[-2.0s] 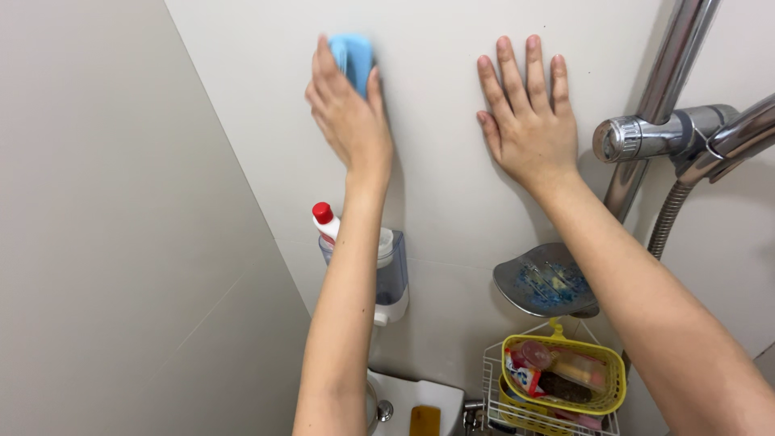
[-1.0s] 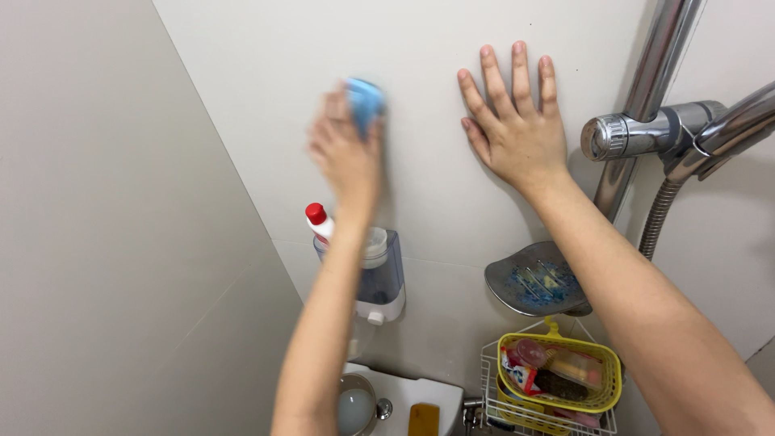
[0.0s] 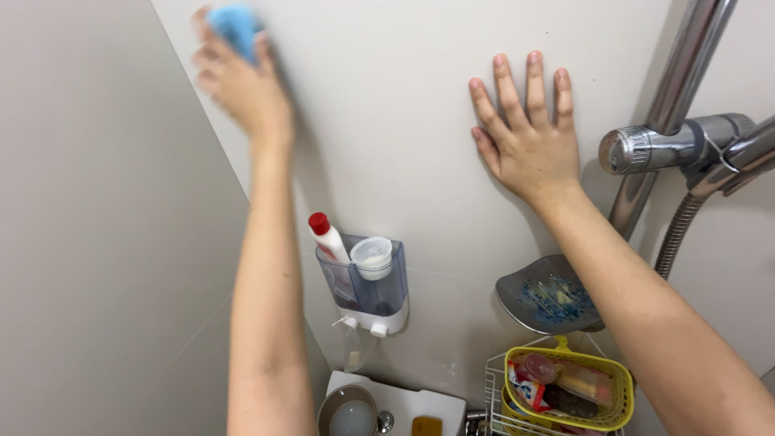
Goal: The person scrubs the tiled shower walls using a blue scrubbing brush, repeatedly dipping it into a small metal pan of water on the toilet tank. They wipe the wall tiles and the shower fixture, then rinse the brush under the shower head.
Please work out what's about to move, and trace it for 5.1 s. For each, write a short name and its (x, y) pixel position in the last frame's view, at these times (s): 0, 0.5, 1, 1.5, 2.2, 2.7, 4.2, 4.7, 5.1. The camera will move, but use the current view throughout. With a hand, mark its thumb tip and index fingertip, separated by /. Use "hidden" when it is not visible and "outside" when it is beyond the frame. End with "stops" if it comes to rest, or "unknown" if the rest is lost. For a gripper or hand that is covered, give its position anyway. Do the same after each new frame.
blue scrubbing brush: (237, 36) (275, 39) (340, 64) (387, 97) (364, 74) (412, 11) (557, 36) (575, 25) (562, 40)
left hand: (267, 41)/(200, 19) (309, 38)/(242, 7) (368, 68)/(316, 29) (405, 102)/(366, 63) (389, 88)/(351, 45) (432, 23)/outside (526, 38)/(521, 36) (556, 34)/(543, 21) (545, 64)/(577, 6)

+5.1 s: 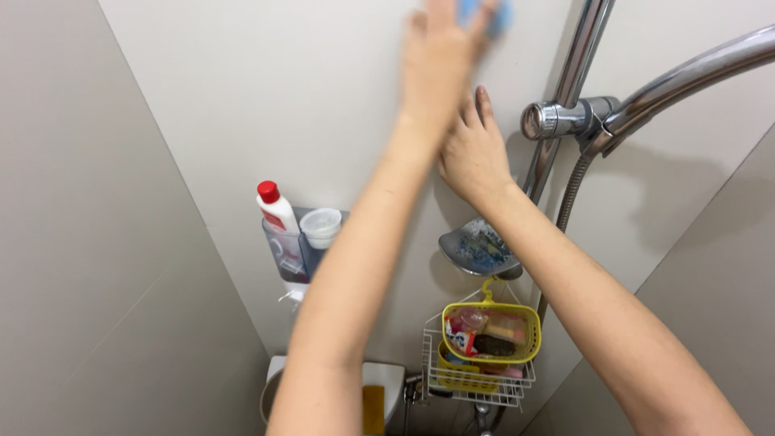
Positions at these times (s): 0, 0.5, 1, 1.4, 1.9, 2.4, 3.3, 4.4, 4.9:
blue scrubbing brush: (475, 17) (469, 3) (485, 34) (480, 55) (463, 66) (422, 139) (417, 172) (449, 34) (452, 106)
left hand: (463, 38)/outside (470, 11)/outside (496, 38)/outside (481, 70)/(508, 27) (459, 78)/(482, 43) (423, 154)/(437, 120) (402, 176)/(404, 132) (393, 105)/(363, 53) (398, 105)/(372, 56)
right hand: (437, 143)/(427, 100) (436, 179)/(430, 146) (439, 192)/(437, 165) (442, 202)/(444, 185) (457, 186)/(464, 177) (453, 183)/(463, 176) (436, 170)/(431, 167) (445, 64)/(432, 27) (467, 135)/(430, 109)

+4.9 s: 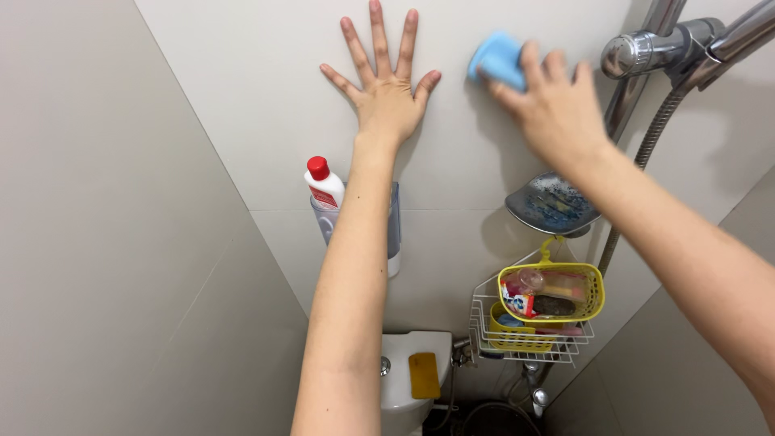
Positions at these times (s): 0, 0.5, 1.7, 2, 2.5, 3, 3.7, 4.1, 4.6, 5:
blue scrubbing brush: (505, 65) (485, 91) (488, 64) (483, 23) (514, 11) (505, 15) outside outside (433, 7) outside
left hand: (440, 71)/(415, 15) (437, 65)/(415, 7) (433, 78)/(411, 28) (434, 82)/(411, 32) (433, 81)/(410, 33) (434, 82)/(411, 35) (433, 82)/(409, 35) (434, 86)/(404, 38) (432, 91)/(396, 43) (431, 97)/(382, 46)
right hand: (522, 97)/(480, 72) (504, 125)/(466, 99) (490, 103)/(459, 65) (482, 61)/(459, 20) (500, 48)/outside (492, 45)/(482, 2) unknown

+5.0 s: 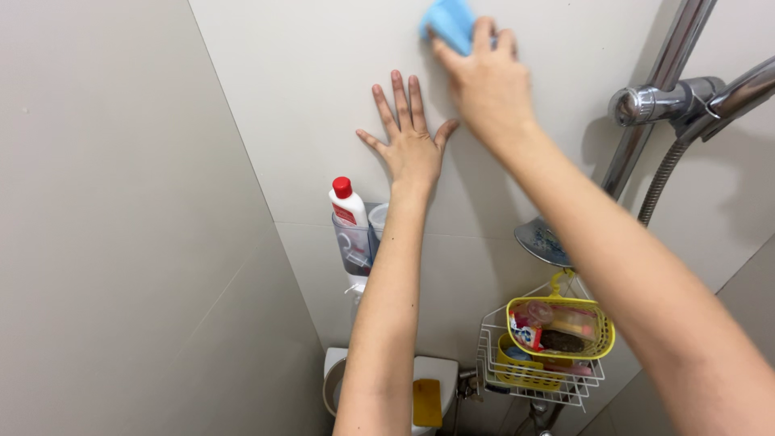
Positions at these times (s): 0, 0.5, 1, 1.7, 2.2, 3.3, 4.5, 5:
blue scrubbing brush: (453, 27) (481, 34) (556, 25) (559, 42) (531, 102) (538, 93) (504, 55) (513, 59)
right hand: (464, 76)/(434, 40) (483, 90)/(454, 48) (533, 71)/(531, 15) (529, 99)/(532, 39) (529, 145)/(509, 99) (521, 138)/(516, 84) (494, 103)/(492, 45) (498, 117)/(492, 62)

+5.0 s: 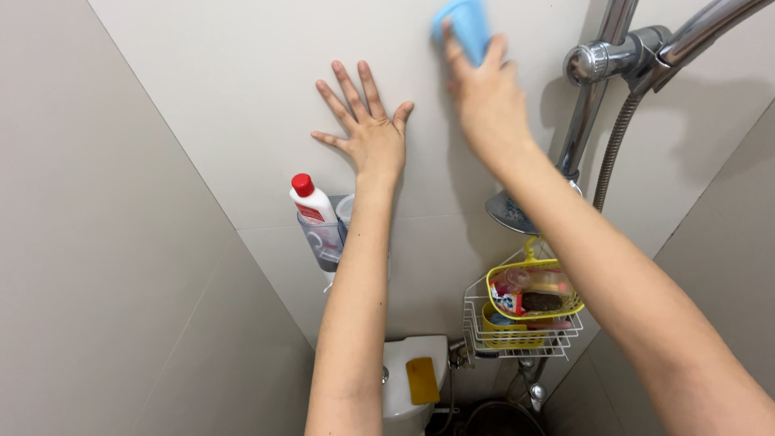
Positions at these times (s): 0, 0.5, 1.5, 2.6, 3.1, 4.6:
blue scrubbing brush: (466, 30) (469, 84) (671, 60) (634, 72) (647, 109) (634, 147)
left hand: (413, 104)/(362, 64) (412, 109)/(362, 65) (580, 96)/(622, 20) (571, 88)/(599, 34) (571, 88)/(599, 34) (576, 85)/(609, 26)
right hand: (460, 93)/(445, 36) (482, 131)/(448, 89) (617, 120)/(653, 57) (593, 128)/(614, 65) (623, 146)/(623, 101) (648, 138)/(648, 105)

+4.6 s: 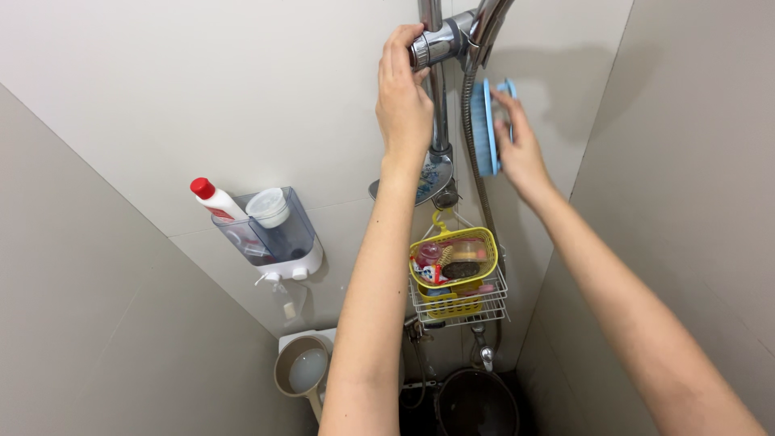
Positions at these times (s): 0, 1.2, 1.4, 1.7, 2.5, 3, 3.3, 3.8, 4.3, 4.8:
blue scrubbing brush: (489, 126) (486, 143) (473, 131) (475, 145) (467, 114) (488, 168) (487, 174) (417, 145) (403, 23) (393, 26)
left hand: (417, 79)/(419, 29) (425, 58)/(412, 35) (424, 61)/(410, 38) (423, 61)/(409, 36) (422, 63)/(411, 36) (425, 103)/(410, 71) (457, 167)/(461, 153) (415, 140)/(382, 114) (424, 28)/outside (410, 28)/outside
right hand: (496, 117)/(493, 89) (468, 157)/(480, 119) (458, 155)/(470, 115) (462, 165)/(461, 127) (456, 151)/(449, 114) (497, 161)/(489, 137) (496, 173)/(477, 170) (477, 131)/(472, 132) (463, 12)/(481, 10) (464, 15)/(474, 18)

